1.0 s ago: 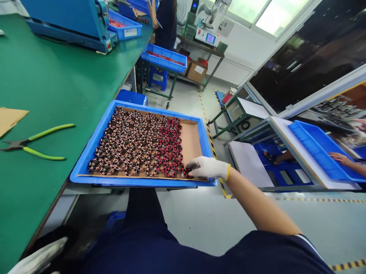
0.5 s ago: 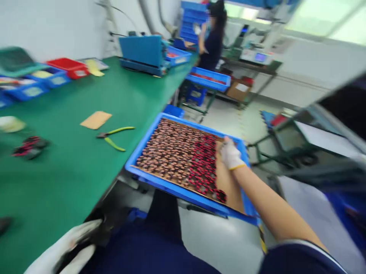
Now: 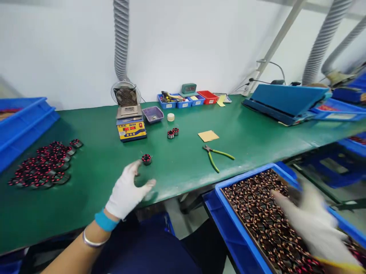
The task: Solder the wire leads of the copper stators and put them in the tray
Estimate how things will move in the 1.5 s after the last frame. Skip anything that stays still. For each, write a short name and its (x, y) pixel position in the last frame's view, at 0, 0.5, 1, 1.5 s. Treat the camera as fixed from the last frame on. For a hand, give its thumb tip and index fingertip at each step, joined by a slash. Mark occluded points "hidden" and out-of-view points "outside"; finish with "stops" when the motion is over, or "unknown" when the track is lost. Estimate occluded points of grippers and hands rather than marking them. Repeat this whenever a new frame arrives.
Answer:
red and black wound stator: (146, 159) (156, 145) (160, 138) (152, 141)
pair of red and black stators: (173, 132) (171, 134) (166, 137) (160, 140)
left hand: (152, 179)/(142, 162) (159, 149)/(153, 133) (162, 143)/(156, 125) (151, 146)/(147, 130)

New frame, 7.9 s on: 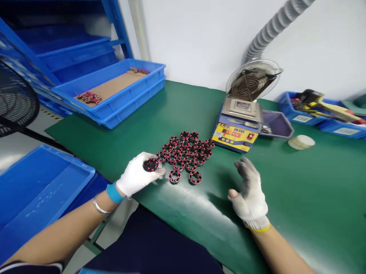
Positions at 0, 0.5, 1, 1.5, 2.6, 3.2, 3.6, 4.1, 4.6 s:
red and black wound stator: (151, 164) (241, 176) (243, 174) (256, 170) (266, 149) (264, 87) (262, 90) (242, 102) (204, 141)
left hand: (164, 168)/(157, 159) (239, 187)/(245, 156) (243, 179)/(242, 161) (236, 154)/(229, 161) (234, 183)/(232, 174) (229, 192)/(232, 177) (229, 194)/(232, 178) (224, 175)/(223, 152) (210, 155)/(195, 135)
right hand: (227, 190)/(240, 162) (245, 176)/(241, 167) (245, 178)/(251, 167) (255, 173)/(260, 164) (267, 148)/(271, 143) (256, 96)/(262, 89) (254, 98)/(259, 91) (240, 100)/(248, 95) (207, 135)/(203, 142)

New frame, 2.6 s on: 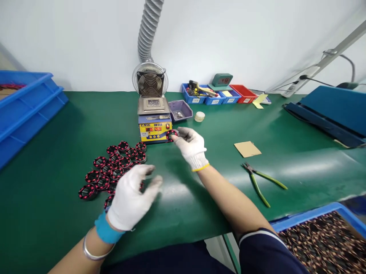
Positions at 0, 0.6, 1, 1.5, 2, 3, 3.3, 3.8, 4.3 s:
red and black wound stator: (172, 135) (158, 87) (158, 89) (145, 103) (123, 152) (158, 97) (158, 96) (169, 124) (181, 153)
left hand: (157, 177)/(154, 170) (163, 184)/(161, 169) (164, 186)/(161, 171) (153, 172)/(143, 153) (133, 162)/(116, 148) (158, 180)/(149, 158) (157, 180)/(151, 159) (147, 174)/(142, 165) (145, 173)/(140, 168)
right hand: (172, 134)/(176, 128) (157, 95)/(159, 88) (157, 96)/(158, 90) (141, 102)/(147, 96) (120, 146)/(124, 153) (158, 100)/(158, 92) (158, 98)/(158, 90) unknown

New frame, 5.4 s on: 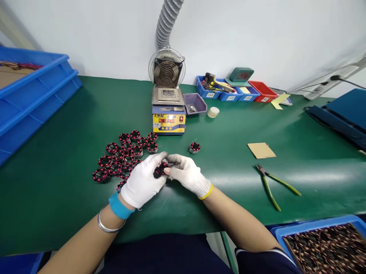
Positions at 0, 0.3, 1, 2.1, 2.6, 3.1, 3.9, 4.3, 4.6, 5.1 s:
red and black wound stator: (162, 169) (163, 168) (171, 154) (170, 155) (173, 155) (176, 155) (175, 153) (181, 138) (160, 149) (177, 82)
left hand: (161, 171)/(167, 152) (161, 168)/(168, 150) (148, 165)/(151, 165) (151, 160)/(150, 163) unknown
right hand: (163, 171)/(163, 160) (162, 169)/(164, 159) (170, 158)/(176, 149) (168, 162)/(175, 150) unknown

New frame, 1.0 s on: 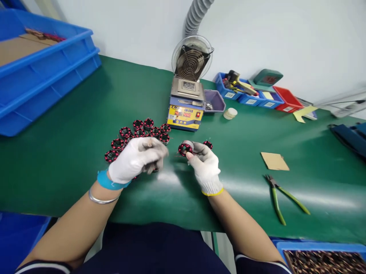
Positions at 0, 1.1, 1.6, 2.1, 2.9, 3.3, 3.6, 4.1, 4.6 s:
red and black wound stator: (185, 148) (186, 149) (189, 150) (192, 150) (191, 147) (200, 134) (177, 140) (204, 74) (193, 73)

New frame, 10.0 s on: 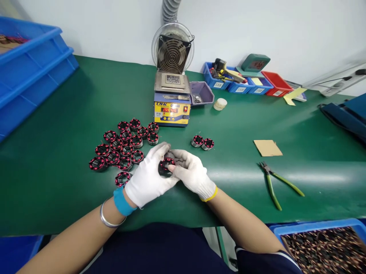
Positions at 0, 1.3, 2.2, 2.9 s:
red and black wound stator: (166, 166) (166, 159) (163, 157) (175, 157)
left hand: (171, 169)/(170, 146) (167, 165)/(169, 145) (168, 164)/(164, 144) (170, 167)/(169, 169)
right hand: (167, 167)/(166, 154) (169, 174)/(167, 151) (178, 164)/(179, 155) (173, 162)/(178, 152)

